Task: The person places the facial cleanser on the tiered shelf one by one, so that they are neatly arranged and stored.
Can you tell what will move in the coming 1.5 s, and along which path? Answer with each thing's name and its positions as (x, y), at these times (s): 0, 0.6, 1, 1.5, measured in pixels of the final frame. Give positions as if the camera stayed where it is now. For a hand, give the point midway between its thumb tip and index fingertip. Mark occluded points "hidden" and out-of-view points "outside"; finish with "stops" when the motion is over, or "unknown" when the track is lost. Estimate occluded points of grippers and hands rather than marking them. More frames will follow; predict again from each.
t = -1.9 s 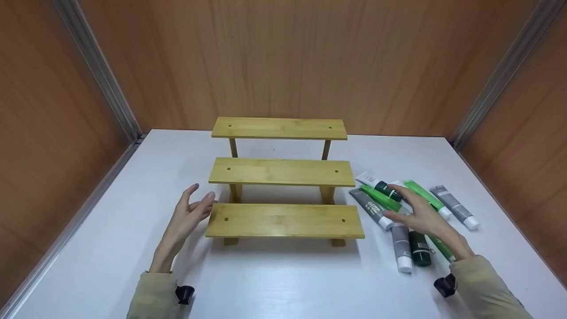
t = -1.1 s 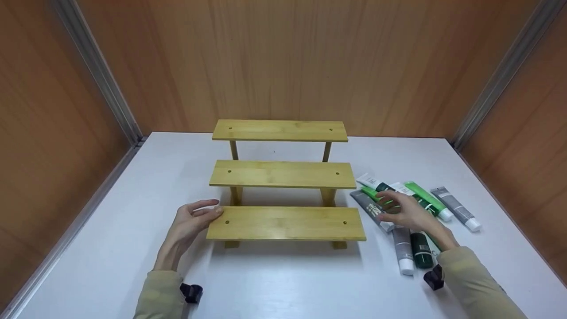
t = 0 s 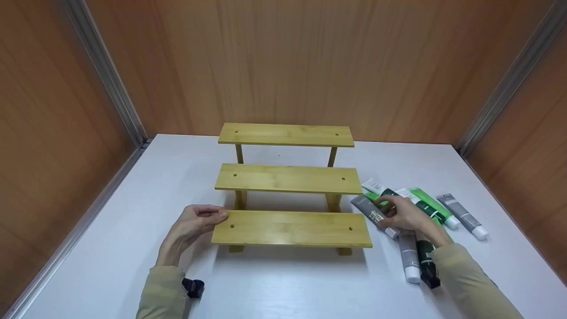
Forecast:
gray cleanser tube with white cap: (373, 214) (373, 214) (377, 210) (377, 194)
right hand: (371, 213) (373, 216) (376, 213) (375, 201)

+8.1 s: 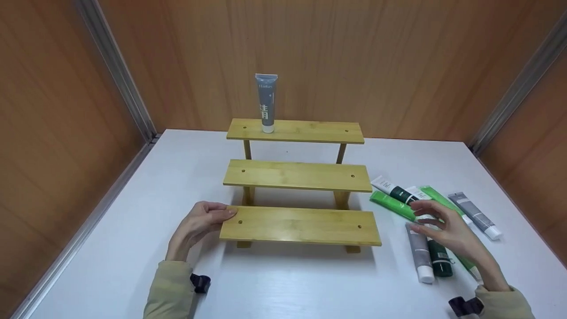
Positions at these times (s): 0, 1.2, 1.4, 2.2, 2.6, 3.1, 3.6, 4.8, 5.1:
white and dark green cleanser tube: (437, 248) (437, 248) (436, 245) (437, 247) (439, 247) (441, 235) (439, 217) (404, 172) (398, 163)
right hand: (407, 215) (427, 239) (426, 240) (428, 239) (430, 239) (434, 229) (430, 211) (397, 163) (392, 154)

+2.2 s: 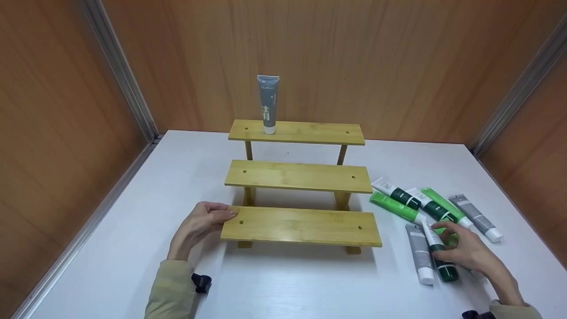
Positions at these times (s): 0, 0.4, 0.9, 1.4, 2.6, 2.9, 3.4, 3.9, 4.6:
white and dark green cleanser tube: (438, 248) (439, 248) (441, 237) (440, 219) (405, 173) (398, 164) (381, 149) (370, 136) (358, 119)
right hand: (428, 241) (431, 241) (434, 231) (431, 212) (398, 164) (393, 155) (376, 143) (363, 132) (351, 116)

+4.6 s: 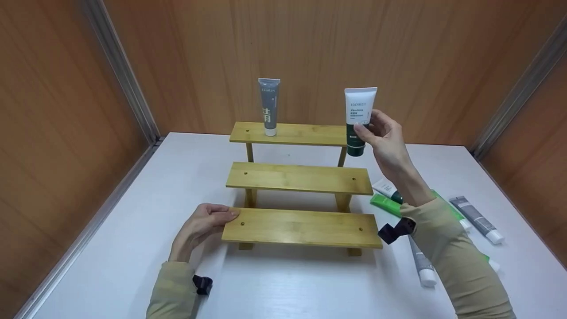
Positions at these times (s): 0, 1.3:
white and dark green cleanser tube: (358, 121) (336, 103)
right hand: (352, 118) (331, 100)

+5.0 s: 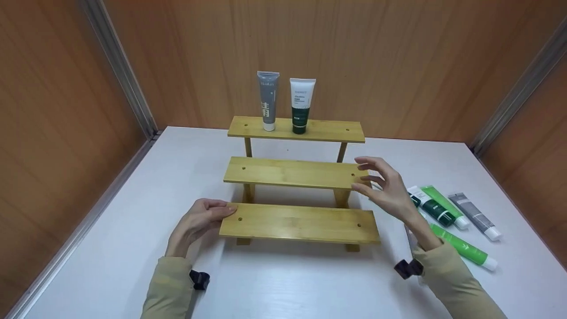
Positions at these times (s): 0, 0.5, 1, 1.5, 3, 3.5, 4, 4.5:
gray cleanser tube with white cap: (413, 243) (413, 243) (413, 243) (421, 251) (417, 247) (417, 248) (417, 247) (420, 242)
right hand: (350, 172) (392, 208) (405, 231) (404, 240) (410, 242) (412, 245) (411, 245) (413, 239)

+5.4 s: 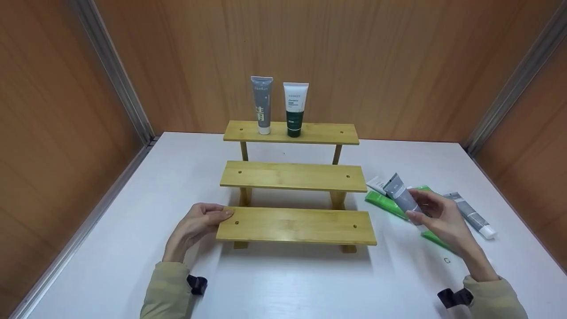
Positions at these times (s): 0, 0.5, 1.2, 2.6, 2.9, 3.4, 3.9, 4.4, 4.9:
gray cleanser tube with white cap: (406, 199) (393, 187) (384, 166) (381, 142) (382, 139) (376, 136) (375, 130) (370, 126) (363, 122)
right hand: (403, 203) (390, 187) (381, 166) (377, 142) (377, 140) (371, 137) (371, 130) (367, 126) (359, 122)

